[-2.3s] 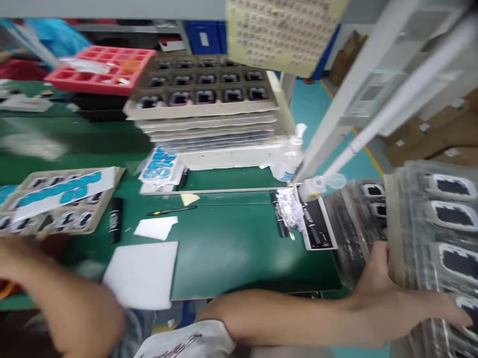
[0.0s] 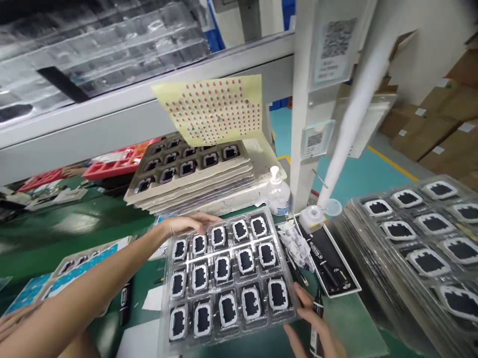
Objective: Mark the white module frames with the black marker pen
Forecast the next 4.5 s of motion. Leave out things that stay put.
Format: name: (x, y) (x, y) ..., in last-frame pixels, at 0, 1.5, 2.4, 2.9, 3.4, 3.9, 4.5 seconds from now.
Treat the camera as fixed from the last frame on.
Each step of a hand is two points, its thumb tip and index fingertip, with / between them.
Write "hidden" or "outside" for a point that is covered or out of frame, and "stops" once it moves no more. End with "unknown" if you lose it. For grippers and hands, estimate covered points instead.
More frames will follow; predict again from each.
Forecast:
clear plastic tray of module frames: (223, 278) (228, 249) (222, 248) stops
black marker pen: (317, 326) (298, 293) (299, 318) (271, 298) (243, 277) stops
white module frame: (178, 323) (182, 294) (182, 298) (190, 286) (216, 261) (220, 263) (221, 264)
white module frame: (202, 318) (206, 288) (204, 288) hidden hidden hidden hidden
left hand: (205, 234)/(227, 226) (205, 313)/(163, 305) (186, 291)/(180, 298) (195, 283)/(189, 272) (221, 260)/(218, 249) (224, 263)/(225, 257) (225, 265)/(225, 257)
right hand: (287, 316)/(292, 294) (284, 287)/(284, 263) (293, 333)/(284, 297) unknown

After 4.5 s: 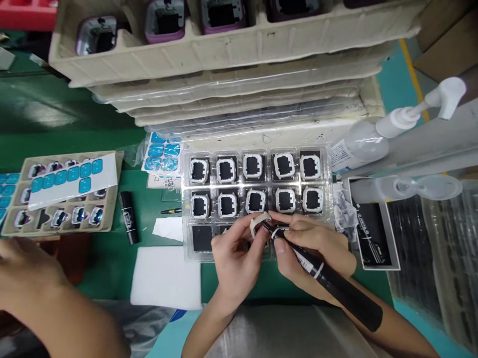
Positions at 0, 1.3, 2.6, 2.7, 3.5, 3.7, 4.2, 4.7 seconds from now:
black marker pen: (325, 276) (319, 284) (323, 290) (325, 290) (322, 286) stops
right hand: (275, 237)/(280, 245) (264, 239)/(271, 248) (272, 241)/(277, 249) (273, 241)/(276, 250) (272, 235)/(276, 246) (272, 237)/(276, 245) (268, 240)/(282, 261) (270, 237)/(281, 256)

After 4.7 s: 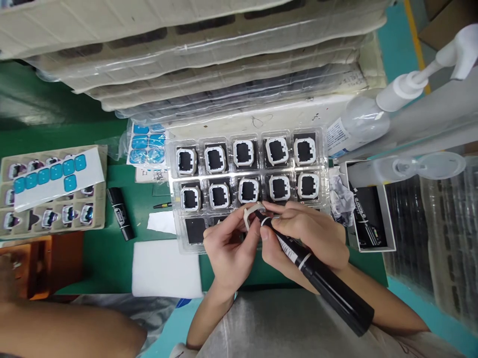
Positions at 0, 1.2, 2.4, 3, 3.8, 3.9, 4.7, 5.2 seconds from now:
black marker pen: (317, 272) (316, 273) (320, 272) (311, 266) (320, 264) (322, 264) (325, 261) (326, 258)
right hand: (262, 226)/(274, 245) (264, 227)/(267, 238) (265, 232)/(269, 237) (265, 241)/(263, 234) (268, 230)/(266, 235) (267, 230)/(269, 235) (269, 229)/(273, 236) (270, 224)/(271, 230)

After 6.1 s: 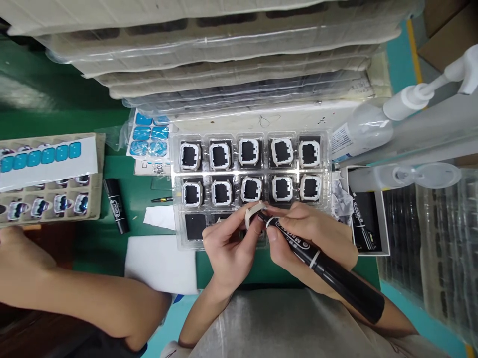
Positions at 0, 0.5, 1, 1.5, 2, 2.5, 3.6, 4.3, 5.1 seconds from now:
black marker pen: (323, 266) (323, 266) (325, 256) (321, 269) (317, 271) (316, 272) (326, 288) (320, 283) (324, 282)
white module frame: (255, 214) (253, 214) (252, 216) (249, 216) (252, 216) (252, 216) (247, 218) (252, 217) (248, 218)
right hand: (270, 225)/(273, 230) (269, 228)/(272, 234) (270, 226)/(277, 232) (266, 230)/(268, 236) (266, 228)/(267, 232) (266, 228)/(267, 232) (270, 240)/(269, 247) (263, 236)/(269, 236) (268, 238)/(271, 242)

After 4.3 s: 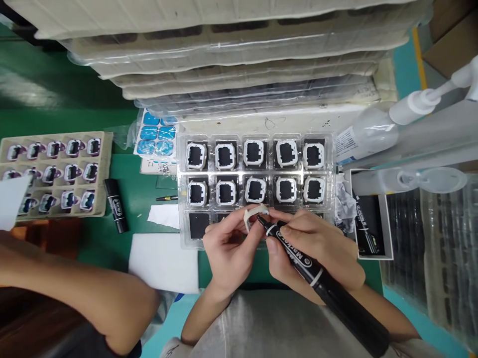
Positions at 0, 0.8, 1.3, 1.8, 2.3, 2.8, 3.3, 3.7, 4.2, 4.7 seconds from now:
black marker pen: (325, 284) (330, 283) (338, 279) (353, 293) (363, 298) (348, 281) (359, 287) (363, 291) (349, 294) (344, 284)
white module frame: (256, 218) (252, 219) (254, 223) (257, 225) (248, 226) (199, 226) stops
white module frame: hidden hidden hidden hidden hidden (229, 230) (228, 230) (231, 244) (262, 230) (266, 226)
left hand: (264, 222)/(263, 210) (262, 218)/(260, 204) (264, 218)/(264, 211) (270, 223)/(268, 216) (254, 225)/(243, 211) (201, 233)/(193, 239) (233, 233)/(220, 227) (233, 239)/(226, 248) (270, 233)/(265, 218) (270, 230)/(269, 213)
right hand: (268, 237)/(274, 236) (273, 238)/(277, 242) (279, 238)/(283, 240) (286, 243)/(291, 251) (292, 246)/(304, 257) (285, 240)/(296, 245) (290, 240)/(303, 241) (297, 247)/(300, 252) (284, 253)/(289, 261) (284, 242)/(290, 248)

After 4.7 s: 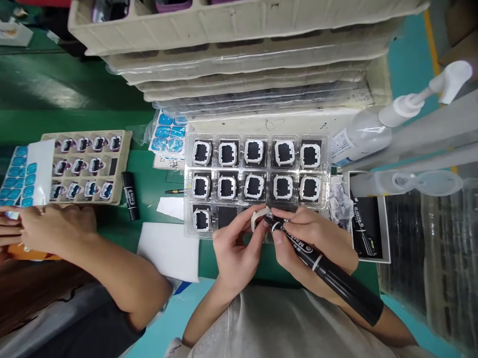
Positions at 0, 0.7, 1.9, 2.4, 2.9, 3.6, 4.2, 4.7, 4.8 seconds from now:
black marker pen: (325, 268) (322, 265) (322, 263) (322, 269) (323, 267) (319, 263) (313, 286) (318, 281) (321, 280)
white module frame: (261, 219) (261, 220) (261, 219) (262, 219) (260, 219) (257, 219) (252, 219) (251, 222) (251, 223)
left hand: (265, 224)/(264, 206) (264, 224)/(264, 206) (264, 224)/(263, 206) (264, 224)/(265, 208) (264, 225)/(262, 206) (264, 224)/(261, 207) (262, 224)/(258, 210) (258, 224)/(257, 211) (256, 225)/(252, 210)
right hand: (274, 232)/(278, 235) (276, 231)/(278, 234) (275, 230)/(276, 227) (275, 231)/(276, 231) (272, 231)/(275, 231) (270, 229)/(273, 231) (267, 242)/(268, 246) (267, 242)/(269, 244) (269, 242)/(273, 245)

